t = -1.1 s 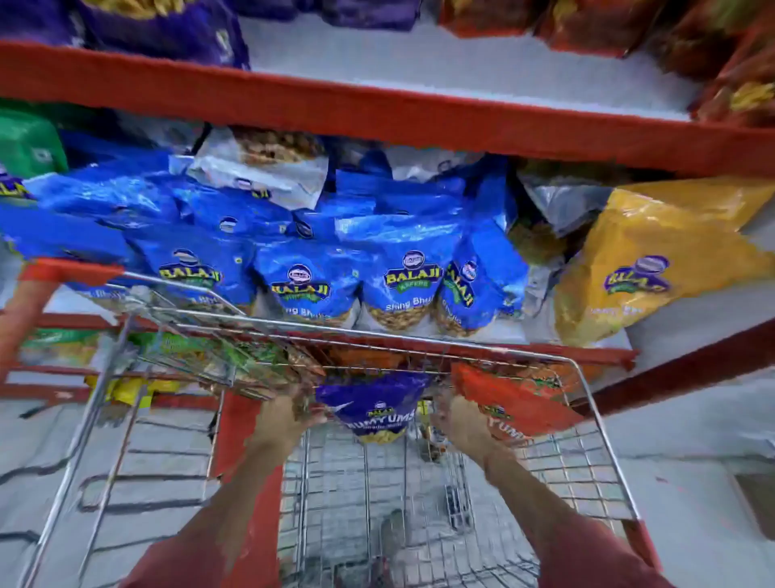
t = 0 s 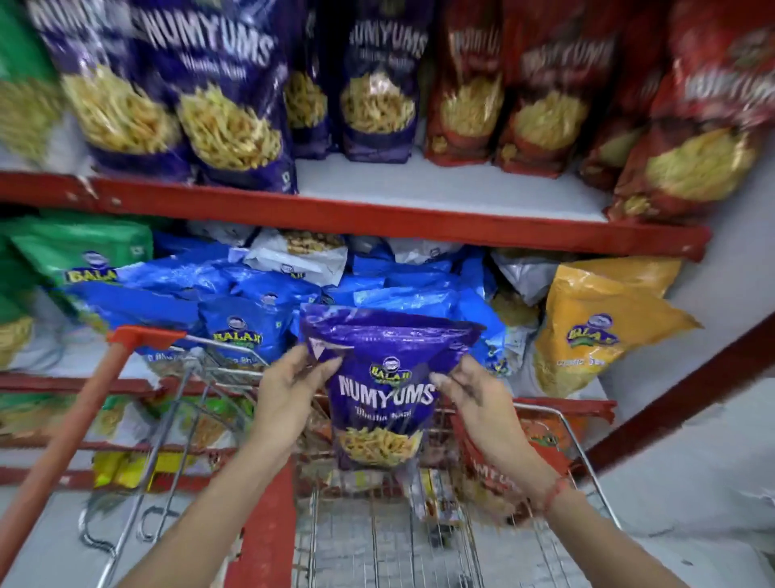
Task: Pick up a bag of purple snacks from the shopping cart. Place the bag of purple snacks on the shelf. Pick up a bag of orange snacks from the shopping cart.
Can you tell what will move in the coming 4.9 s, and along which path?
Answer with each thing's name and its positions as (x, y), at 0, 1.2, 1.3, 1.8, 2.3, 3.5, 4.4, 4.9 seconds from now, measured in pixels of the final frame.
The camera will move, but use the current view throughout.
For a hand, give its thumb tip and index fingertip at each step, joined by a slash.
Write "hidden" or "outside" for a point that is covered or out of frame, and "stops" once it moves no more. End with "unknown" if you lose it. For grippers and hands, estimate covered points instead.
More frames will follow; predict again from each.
purple Numyums snack bag: (385, 388) (420, 89) (415, 87) (402, 98) (397, 101) (387, 110) stops
orange Numyums snack bag: (496, 475) hidden hidden hidden hidden (509, 468) (494, 480) (513, 452)
left hand: (339, 362)/(341, 347) (383, 3)/(377, 13) (377, 9)/(373, 12) (338, 46)/(353, 85) (327, 103)/(356, 132) (443, 424)/(441, 409) (458, 455)/(462, 454) (467, 435)/(475, 423)
right hand: (432, 379)/(441, 385) (474, 39)/(481, 58) (467, 44)/(471, 60) (467, 73)/(447, 86) (455, 108)/(431, 134) (533, 471)/(547, 444) (537, 497)/(540, 501) (559, 470)/(587, 498)

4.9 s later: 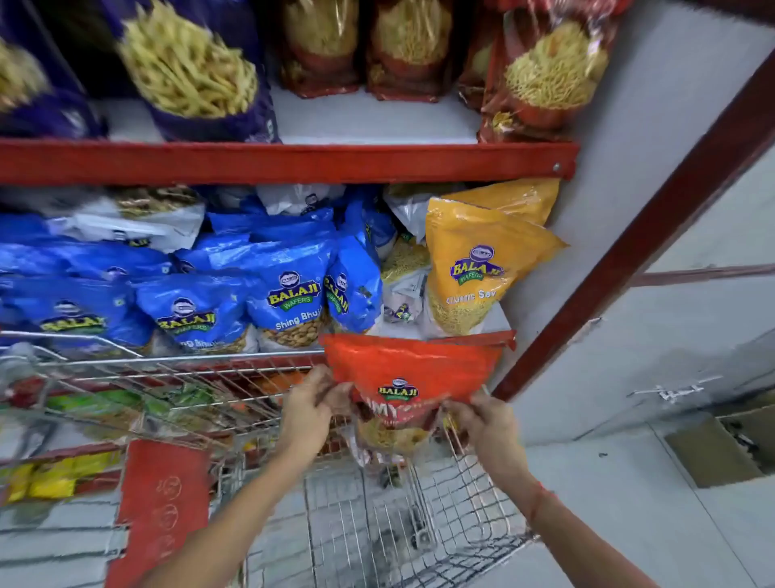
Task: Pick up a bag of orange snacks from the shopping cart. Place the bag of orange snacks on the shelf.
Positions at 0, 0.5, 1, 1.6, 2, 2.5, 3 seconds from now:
orange Numyums snack bag: (400, 395) (402, 202) outside (375, 9) (374, 7) (378, 10) (397, 8)
left hand: (348, 387)/(352, 374) (314, 171)/(310, 182) outside outside outside (281, 4)/(316, 43) outside/(336, 59)
right hand: (446, 404)/(467, 427) (485, 199)/(491, 220) outside outside outside/(412, 3) (441, 15)/(427, 41) (458, 38)/(443, 67)

